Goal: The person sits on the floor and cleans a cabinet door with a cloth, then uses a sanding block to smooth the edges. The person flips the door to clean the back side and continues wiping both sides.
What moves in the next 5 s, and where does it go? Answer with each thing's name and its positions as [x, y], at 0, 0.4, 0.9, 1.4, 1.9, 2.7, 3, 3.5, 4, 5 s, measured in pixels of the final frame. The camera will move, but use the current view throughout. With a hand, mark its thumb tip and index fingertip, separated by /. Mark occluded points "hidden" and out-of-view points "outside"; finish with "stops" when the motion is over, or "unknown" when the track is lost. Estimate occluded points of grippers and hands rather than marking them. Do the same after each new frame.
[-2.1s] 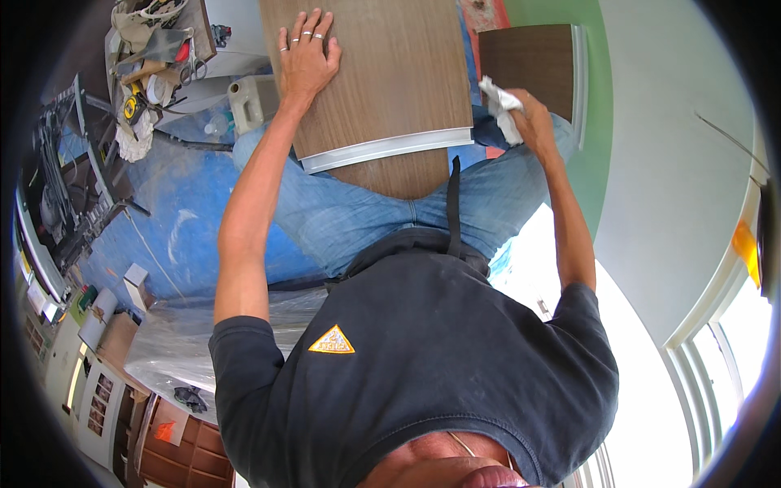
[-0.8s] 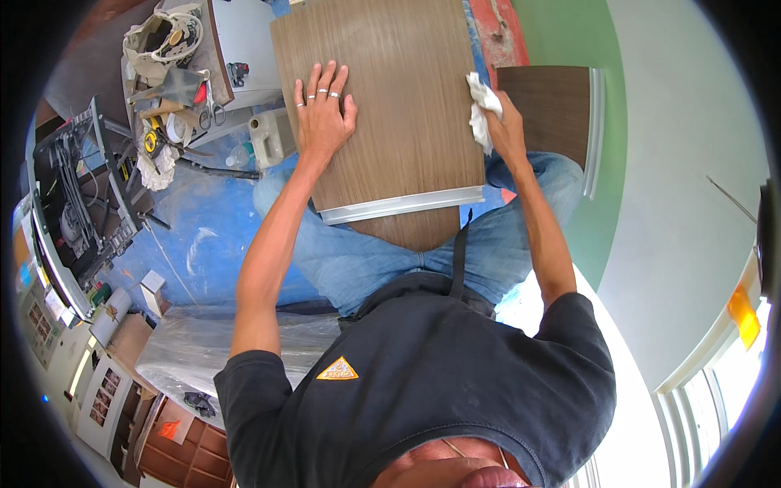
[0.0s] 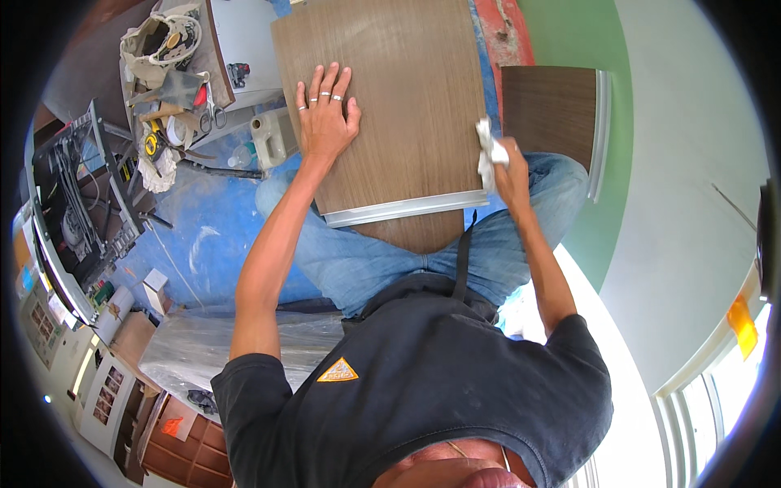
wood-grain cabinet door with white back: [386, 106] [386, 106] [386, 106] [386, 106] [386, 106] [385, 91] [398, 81] [413, 94] [387, 118] [392, 122]
white cleaning cloth: [489, 152] [469, 23] [510, 153] [528, 139] [497, 49] [484, 42] [518, 48] [519, 137] [454, 206] [452, 211]
left hand: [349, 101]/[348, 72] [347, 98]/[346, 68] [355, 98]/[356, 70] [452, 182]/[467, 163] [309, 162]/[295, 144] [299, 138]/[307, 141] [294, 110]/[299, 110] [296, 36]/[292, 53] [310, 34]/[299, 49] [506, 112]/[499, 98]
right hand: [495, 147]/[491, 132] [464, 4]/outside [521, 157]/[520, 143] [531, 136]/[534, 126] [494, 33]/[499, 27] [474, 14]/[473, 17] [515, 14]/[511, 18] [537, 100]/[531, 97] [480, 177]/[480, 161] [479, 179]/[475, 168]

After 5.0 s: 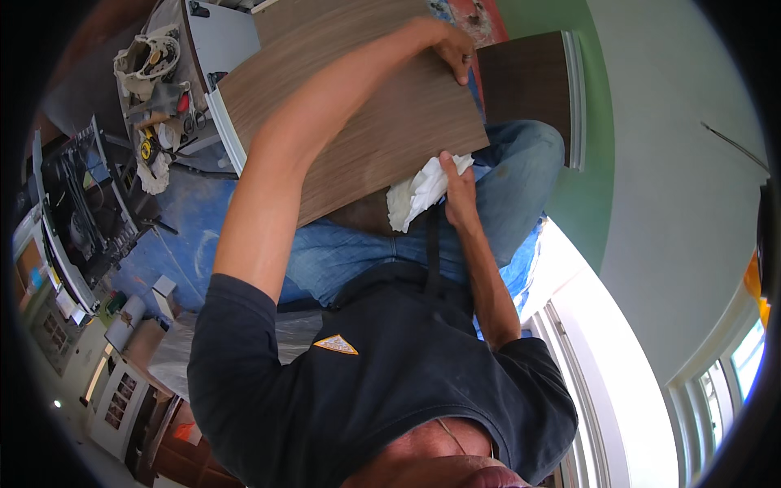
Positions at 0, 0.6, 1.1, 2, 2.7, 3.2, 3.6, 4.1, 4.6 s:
wood-grain cabinet door with white back: [351, 107] [351, 107] [350, 112] [344, 109] [341, 101] [270, 52] [286, 82] [313, 118] [343, 138]
white cleaning cloth: [421, 190] [420, 191] [425, 192] [466, 197] [459, 74] [497, 14] [461, 60] hidden hidden
left hand: [464, 83]/[460, 72] [468, 87]/[453, 74] [241, 82]/[237, 71] [243, 150]/[253, 141] [237, 149]/[246, 140] [149, 160]/[169, 136] [157, 168]/[182, 138] [182, 161]/[216, 141] [217, 178]/[227, 160]
right hand: [444, 155]/[443, 146] [441, 156]/[442, 145] [447, 153]/[446, 145] [473, 152]/[470, 150] [441, 28]/[446, 31] outside [562, 9]/outside [559, 56]/[522, 23] [515, 108]/[493, 99]

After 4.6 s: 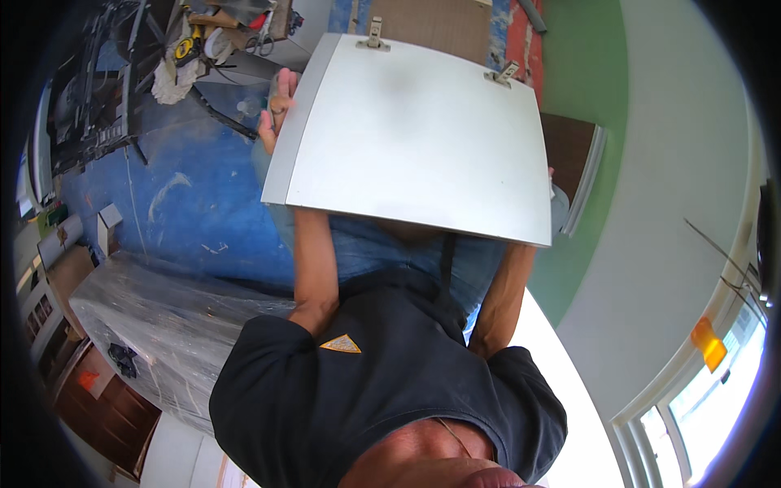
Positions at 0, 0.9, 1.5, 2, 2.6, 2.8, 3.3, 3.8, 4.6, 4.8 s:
wood-grain cabinet door with white back: [415, 137] [421, 100] [403, 103] [381, 106] [362, 98] [362, 97] [370, 92] [378, 90] [417, 107] [419, 111]
white cleaning cloth: hidden hidden [511, 124] [413, 101] [344, 70] [338, 116] [341, 77] [343, 96] [375, 162] [413, 179]
left hand: [267, 113]/[292, 99] [326, 98]/[324, 79] [319, 94]/[332, 81] [312, 88]/[340, 83] [289, 88]/[343, 79] [286, 86]/[343, 78] [290, 88]/[343, 78] [290, 88]/[341, 81] [339, 91]/[346, 91] [333, 90]/[342, 90]
right hand: [550, 173]/[532, 159] [538, 127]/[515, 118] [528, 116]/[527, 100] [419, 100]/[424, 73] [335, 69]/[332, 46] [342, 130]/[333, 99] [337, 66]/[346, 40] [334, 82]/[343, 53] [375, 155]/[379, 131] [404, 179]/[407, 151]

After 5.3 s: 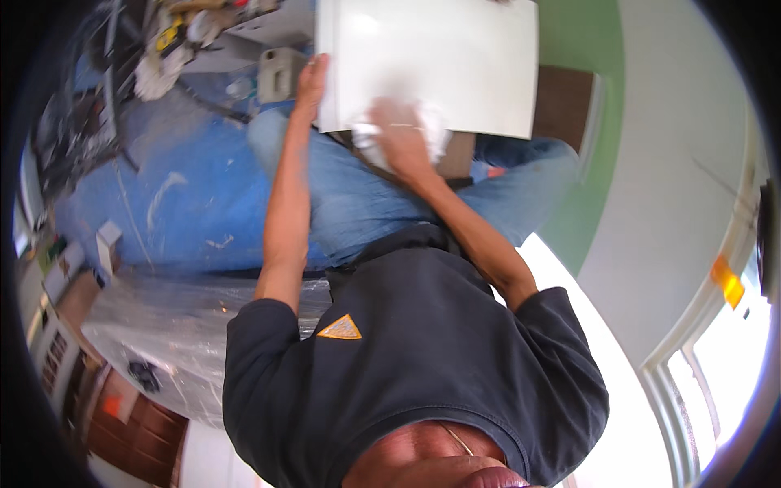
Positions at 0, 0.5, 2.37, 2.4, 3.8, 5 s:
white cleaning cloth: [398, 134] [524, 101] [282, 71] [270, 74] [246, 53] [534, 138]
plastic jug with handle: [281, 74] [281, 74] [211, 160] [208, 160] [178, 111] [280, 77]
left hand: [325, 54]/[333, 57] [287, 58]/[300, 54] [206, 169]/[191, 162] [202, 165]/[187, 158] [185, 57]/[180, 30] [280, 86]/[265, 85]
right hand: [388, 136]/[389, 109] [556, 89]/[536, 68] [283, 48]/[277, 51] [269, 53]/[265, 55] [235, 35]/[240, 10] [559, 122]/[546, 106]

